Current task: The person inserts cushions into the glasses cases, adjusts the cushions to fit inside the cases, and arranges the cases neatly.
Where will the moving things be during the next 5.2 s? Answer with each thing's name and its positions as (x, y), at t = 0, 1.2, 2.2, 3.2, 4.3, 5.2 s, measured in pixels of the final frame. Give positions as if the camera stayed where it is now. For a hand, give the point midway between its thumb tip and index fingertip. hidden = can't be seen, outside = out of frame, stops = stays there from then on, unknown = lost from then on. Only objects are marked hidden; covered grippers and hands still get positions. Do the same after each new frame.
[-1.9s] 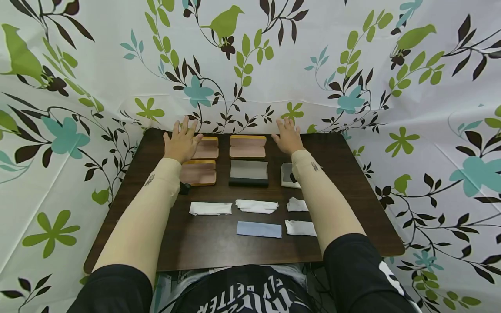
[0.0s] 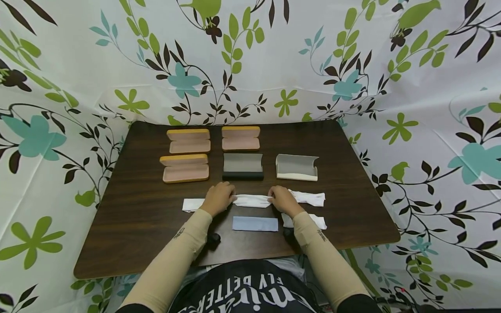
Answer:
white folded cloth: (252, 201) (243, 177) (242, 173) stops
left hand: (232, 200) (223, 176) (222, 170) (224, 168) (224, 165) (225, 160)
right hand: (267, 201) (258, 176) (256, 171) (256, 168) (256, 166) (259, 158)

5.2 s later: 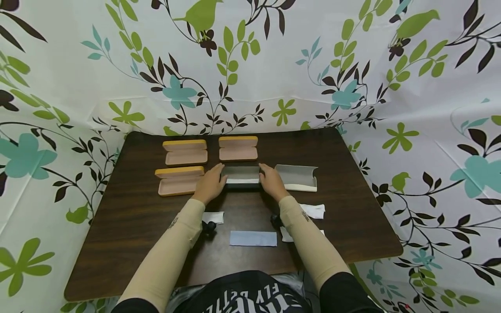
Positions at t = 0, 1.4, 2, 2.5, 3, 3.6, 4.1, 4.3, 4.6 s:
black glasses case: (240, 177) (238, 184) (237, 186) (233, 187) stops
white folded cloth: (211, 217) (211, 217) (211, 217) (211, 217) (211, 217) (211, 217) (200, 216) stops
left hand: (222, 171) (220, 183) (220, 190) (219, 194) (212, 193) (188, 207) (180, 215) (178, 218) (177, 221)
right hand: (257, 169) (258, 180) (257, 186) (255, 190) (255, 187) (227, 200) (212, 216) (213, 220) (213, 222)

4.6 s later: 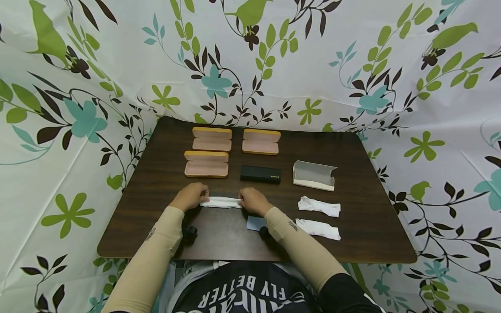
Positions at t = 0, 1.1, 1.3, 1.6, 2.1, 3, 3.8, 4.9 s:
white folded cloth: (222, 202) (228, 190) (229, 189) (233, 187) (242, 184) (250, 175) (255, 171) (258, 160)
left hand: (203, 201) (209, 189) (210, 187) (215, 185) (221, 182) (230, 173) (235, 166) (239, 154)
right hand: (236, 206) (241, 190) (243, 189) (246, 187) (254, 184) (263, 175) (269, 170) (272, 158)

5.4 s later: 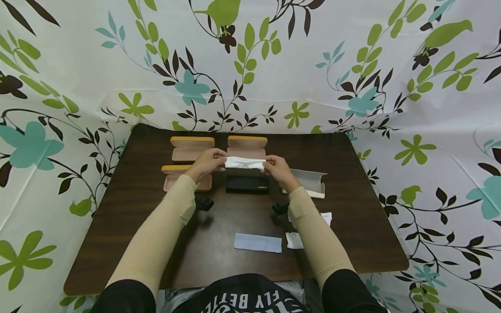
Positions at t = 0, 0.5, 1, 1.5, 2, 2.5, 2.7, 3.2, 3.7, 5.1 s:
white folded cloth: (245, 163) (246, 156) (245, 152) (245, 154) (246, 155) (246, 155) (246, 155) (246, 155) (246, 155) hidden
left hand: (225, 157) (227, 152) (227, 147) (225, 148) (221, 142) (225, 137) (227, 138) (226, 142) (226, 147) (230, 150)
right hand: (260, 161) (260, 153) (257, 148) (257, 151) (261, 149) (266, 140) (262, 139) (262, 142) (261, 148) (264, 152)

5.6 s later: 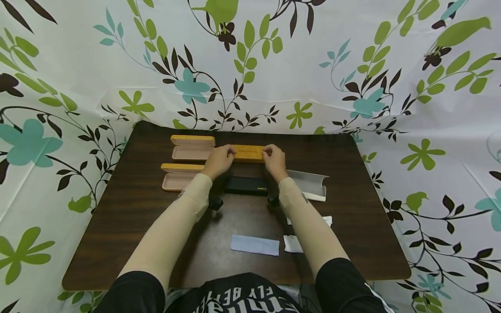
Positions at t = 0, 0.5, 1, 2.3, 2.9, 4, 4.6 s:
light blue folded cloth: (255, 245) (255, 245) (255, 245) (255, 245) (252, 243) (243, 226) (244, 219)
left hand: (232, 153) (229, 171) (227, 198) (233, 245) (229, 243) (223, 225) (223, 217)
right hand: (260, 151) (258, 165) (259, 186) (265, 247) (262, 245) (255, 225) (256, 218)

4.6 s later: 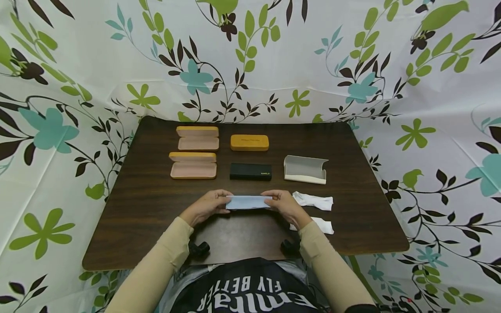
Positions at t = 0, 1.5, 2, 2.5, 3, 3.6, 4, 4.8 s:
light blue folded cloth: (249, 202) (288, 170) (301, 171) (305, 170) stops
left hand: (230, 200) (260, 164) (265, 166) (262, 167) (260, 167) (272, 159) (287, 153) (291, 162)
right hand: (261, 200) (299, 169) (311, 168) (318, 168) (319, 165) (331, 160) (326, 157) (326, 163)

